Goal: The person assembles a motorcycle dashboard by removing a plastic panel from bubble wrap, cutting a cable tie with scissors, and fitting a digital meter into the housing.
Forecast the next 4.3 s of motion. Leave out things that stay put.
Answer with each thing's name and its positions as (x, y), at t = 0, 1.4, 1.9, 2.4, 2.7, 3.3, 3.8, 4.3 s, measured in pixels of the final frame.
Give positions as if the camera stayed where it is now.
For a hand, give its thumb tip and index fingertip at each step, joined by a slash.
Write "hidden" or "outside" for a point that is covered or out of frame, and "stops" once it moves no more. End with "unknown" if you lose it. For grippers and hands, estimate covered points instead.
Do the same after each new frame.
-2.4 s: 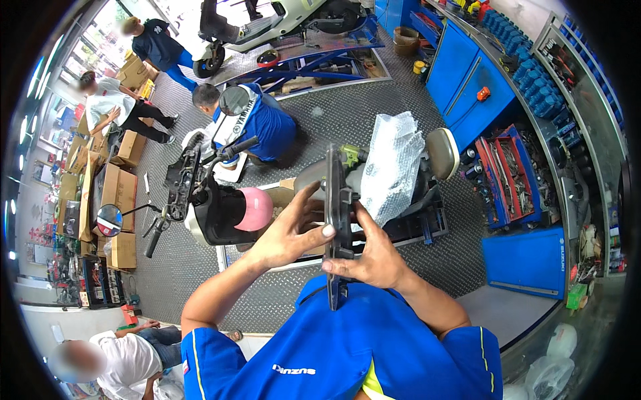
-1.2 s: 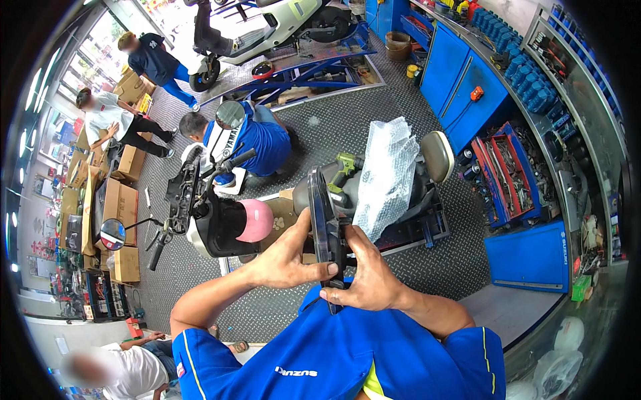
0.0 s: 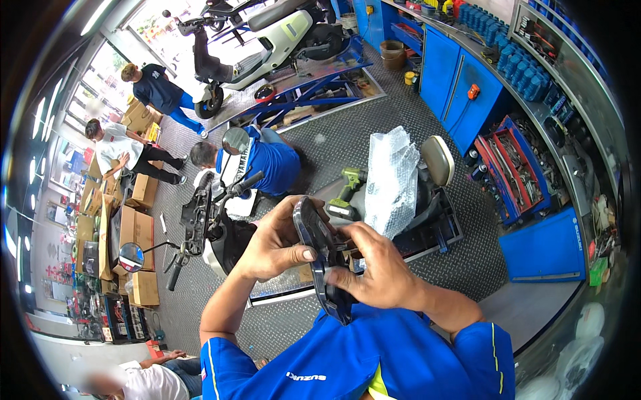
long black plastic dashboard panel: (322, 255) (326, 261) (327, 259) (324, 248) (328, 252) (336, 253) (339, 258) (340, 264)
left hand: (317, 257)/(317, 201) (309, 272)/(320, 213) (313, 270)/(320, 212) (313, 226)/(310, 190) (317, 211)/(316, 189) (345, 230)/(326, 185) (346, 236)/(328, 195) (339, 238)/(323, 202)
right hand: (322, 287)/(341, 229) (337, 261)/(343, 256) (339, 257)/(348, 255) (339, 242)/(335, 225) (333, 261)/(333, 207) (351, 248)/(336, 210) (342, 251)/(335, 218) (342, 252)/(328, 227)

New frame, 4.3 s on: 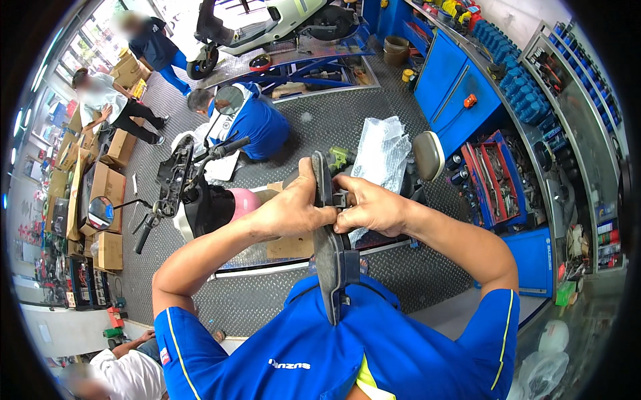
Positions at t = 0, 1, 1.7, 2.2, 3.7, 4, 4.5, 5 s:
long black plastic dashboard panel: (330, 238) (271, 244) (362, 244) (438, 209) (483, 188) (484, 186) (496, 179) (498, 186)
left hand: (331, 211)/(319, 172) (249, 209)/(244, 185) (361, 193)/(351, 174) (442, 163)/(431, 152) (466, 141)/(441, 142) (470, 147)/(445, 148) (480, 143)/(462, 147) (483, 151)/(463, 157)
right hand: (335, 225)/(320, 199) (366, 254)/(374, 242) (415, 313)/(414, 316) (453, 290)/(450, 293) (483, 173)/(483, 173) (485, 179)/(486, 178) (488, 186)/(487, 186) (489, 173)/(492, 171)

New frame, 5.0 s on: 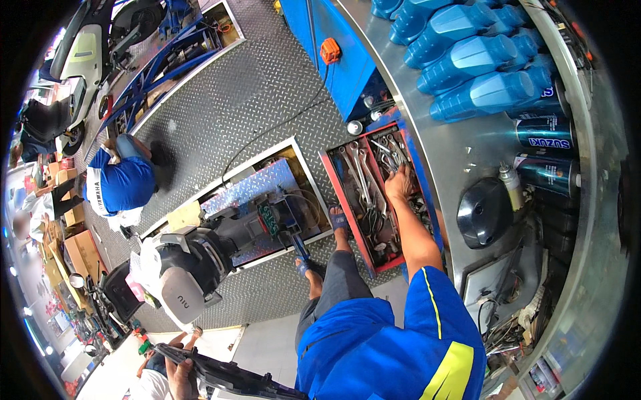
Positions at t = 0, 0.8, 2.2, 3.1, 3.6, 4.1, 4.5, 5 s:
long black plastic dashboard panel: (227, 377) (237, 381) (236, 378) (205, 348) (193, 377) outside outside (240, 397)
black-handled scissors: hidden hidden hidden (265, 352) (224, 376) outside (202, 399) (222, 384)
left hand: (183, 359)/(178, 346) (192, 364)/(184, 349) (208, 370)/(193, 352) (176, 353)/(178, 344) (182, 385)/(179, 373) outside/(187, 386) outside/(213, 387) (227, 386)/(234, 369)
right hand: (393, 172)/(401, 164) (384, 151)/(385, 145) (373, 208)/(383, 195) (275, 352)/(254, 344) (207, 373)/(211, 364) outside/(189, 392) outside/(202, 393) (217, 387)/(220, 377)

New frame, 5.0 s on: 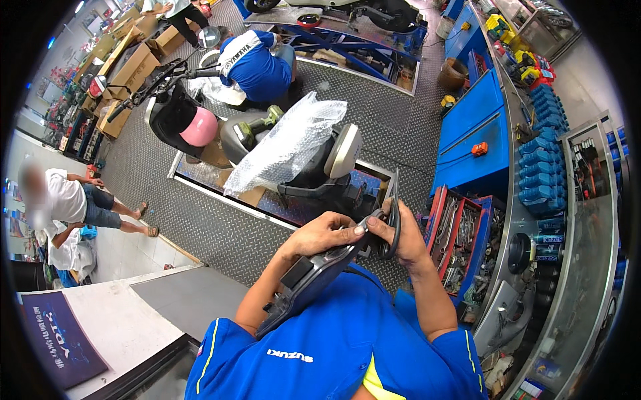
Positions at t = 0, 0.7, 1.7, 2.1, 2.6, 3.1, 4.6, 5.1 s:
long black plastic dashboard panel: (320, 272) (296, 269) (300, 258) (304, 263) (298, 266) (301, 275) (304, 292) (303, 293)
black-handled scissors: (394, 215) (393, 248) (383, 268) (389, 254) (401, 254) (400, 247) (365, 281) (360, 283)
left hand: (361, 234)/(356, 234) (338, 223)/(326, 229) (338, 213)/(341, 193) (343, 218)/(351, 203) (327, 213)/(349, 204) (343, 233)/(355, 224) (358, 254)/(363, 249) (359, 253)/(360, 248)
right hand: (367, 220)/(381, 213) (384, 273)/(381, 234) (381, 274)/(379, 258) (394, 258)/(386, 249) (403, 257)/(392, 247) (410, 251)/(412, 246) (395, 321)/(369, 288) (385, 323)/(363, 288)

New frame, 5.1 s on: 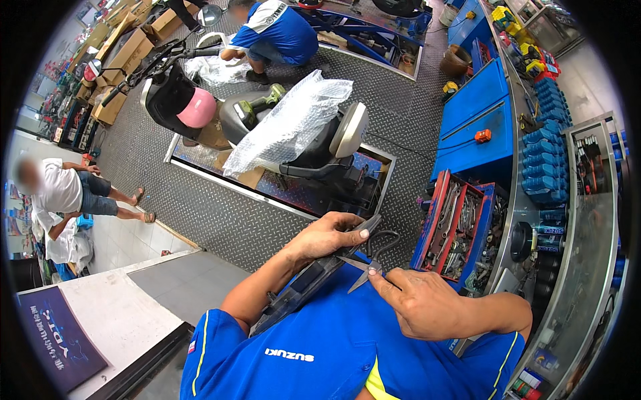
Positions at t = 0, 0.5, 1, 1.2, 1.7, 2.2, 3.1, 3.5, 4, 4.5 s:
long black plastic dashboard panel: (311, 277) (308, 278) (310, 281) (310, 282) (309, 284) (310, 280) (316, 274) (314, 273) (314, 272) (298, 255)
black-handled scissors: (373, 266) (368, 267) (373, 261) (369, 261) (371, 248) (416, 232) (378, 207) (376, 204) (378, 205) (425, 220)
left hand: (370, 235)/(369, 230) (367, 235)/(366, 231) (372, 245)/(371, 243) (372, 247)/(370, 246) (373, 257)/(369, 248) (368, 241)/(365, 239) (369, 245)/(362, 229) (366, 242)/(360, 230) (365, 242)/(361, 228) (342, 216)/(336, 203)
right hand: (398, 308)/(376, 272) (388, 308)/(369, 275) (403, 295)/(388, 275) (405, 283)/(394, 277) (412, 271)/(394, 268) (436, 253)/(419, 222) (363, 225)/(378, 198) (362, 225)/(373, 195) (363, 224)/(371, 192) (404, 237)/(420, 197)

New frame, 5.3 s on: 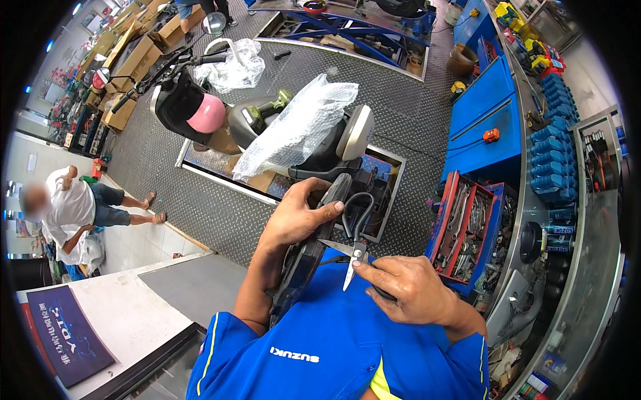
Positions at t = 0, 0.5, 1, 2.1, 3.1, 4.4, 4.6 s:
long black plastic dashboard panel: (306, 252) (307, 254) (308, 255) (313, 278) (309, 231) (339, 223) (343, 219)
black-handled scissors: (358, 250) (360, 249) (360, 245) (357, 266) (382, 204) hidden hidden
left hand: (343, 207)/(328, 189) (346, 209)/(330, 190) (346, 210)/(336, 194) (365, 243)/(365, 220) (340, 176)/(331, 178) (354, 159)/(339, 161) (362, 165)/(349, 163)
right hand: (372, 290)/(358, 266) (373, 289)/(360, 264) (383, 284)/(359, 259) (401, 261)/(394, 255) (376, 227)/(381, 191) (340, 249)/(344, 191) (345, 247)/(351, 189)

